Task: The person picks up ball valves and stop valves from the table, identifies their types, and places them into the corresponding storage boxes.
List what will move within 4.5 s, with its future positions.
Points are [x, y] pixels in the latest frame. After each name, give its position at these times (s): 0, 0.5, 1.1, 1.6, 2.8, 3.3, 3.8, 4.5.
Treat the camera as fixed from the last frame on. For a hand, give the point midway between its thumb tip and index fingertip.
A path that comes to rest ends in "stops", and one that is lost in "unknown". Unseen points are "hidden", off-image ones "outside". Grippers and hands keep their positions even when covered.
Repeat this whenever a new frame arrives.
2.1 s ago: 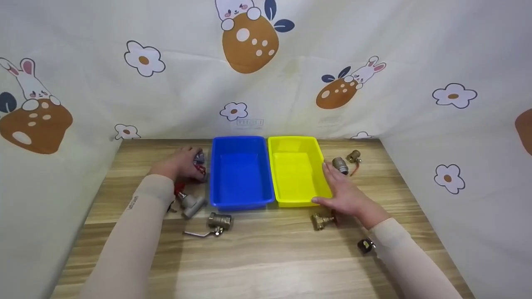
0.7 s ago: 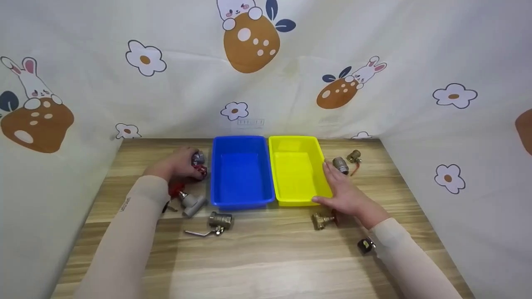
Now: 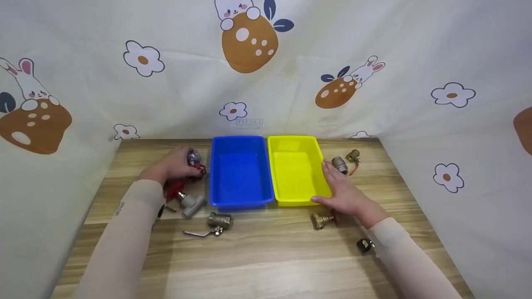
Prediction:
silver stop valve with red handwheel: [195, 162] [194, 158] [194, 152] [201, 149] [223, 143] [232, 141] [238, 141] [245, 142]
left hand: [195, 164] [194, 160] [195, 153] [202, 149] [224, 144] [234, 143] [239, 143] [246, 142]

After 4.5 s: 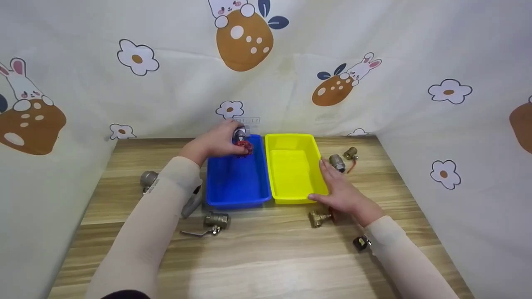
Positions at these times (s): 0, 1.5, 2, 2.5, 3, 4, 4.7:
silver stop valve with red handwheel: [242, 140] [251, 142] [253, 145] [254, 146] [253, 149] [253, 154] [254, 157]
left hand: [243, 141] [251, 143] [252, 146] [252, 147] [251, 150] [250, 158] [249, 161]

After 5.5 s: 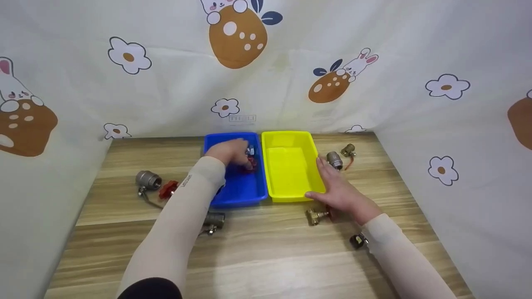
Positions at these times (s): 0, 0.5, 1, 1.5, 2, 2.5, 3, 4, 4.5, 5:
left hand: [247, 158] [248, 159] [248, 158] [251, 156] [253, 153] [240, 146] [221, 143] [194, 161] [181, 174] [176, 187]

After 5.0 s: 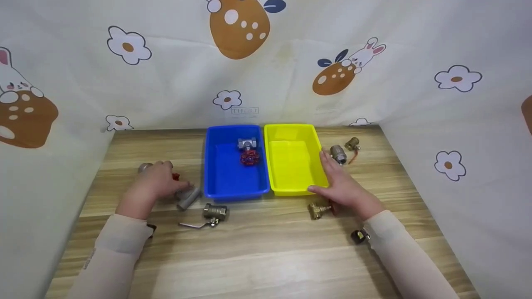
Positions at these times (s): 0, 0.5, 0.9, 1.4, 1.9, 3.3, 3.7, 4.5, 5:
gray plastic stop valve with red handle: [185, 194] [185, 192] [186, 191] [188, 190] [189, 190] [188, 185] [184, 179] [186, 166] [191, 164]
left hand: [178, 180] [178, 191] [179, 194] [184, 193] [186, 192] [185, 186] [183, 180] [184, 164] [190, 163]

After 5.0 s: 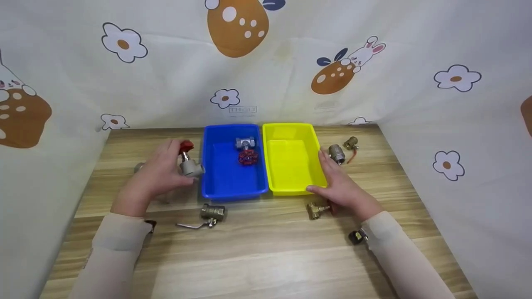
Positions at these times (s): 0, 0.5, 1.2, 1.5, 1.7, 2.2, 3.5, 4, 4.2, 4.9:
gray plastic stop valve with red handle: [189, 164] [193, 161] [204, 154] [207, 153] [209, 152] [214, 151] [221, 145] [225, 145] stops
left hand: [188, 163] [193, 159] [205, 152] [208, 152] [210, 153] [215, 148] [221, 146] [224, 145] stops

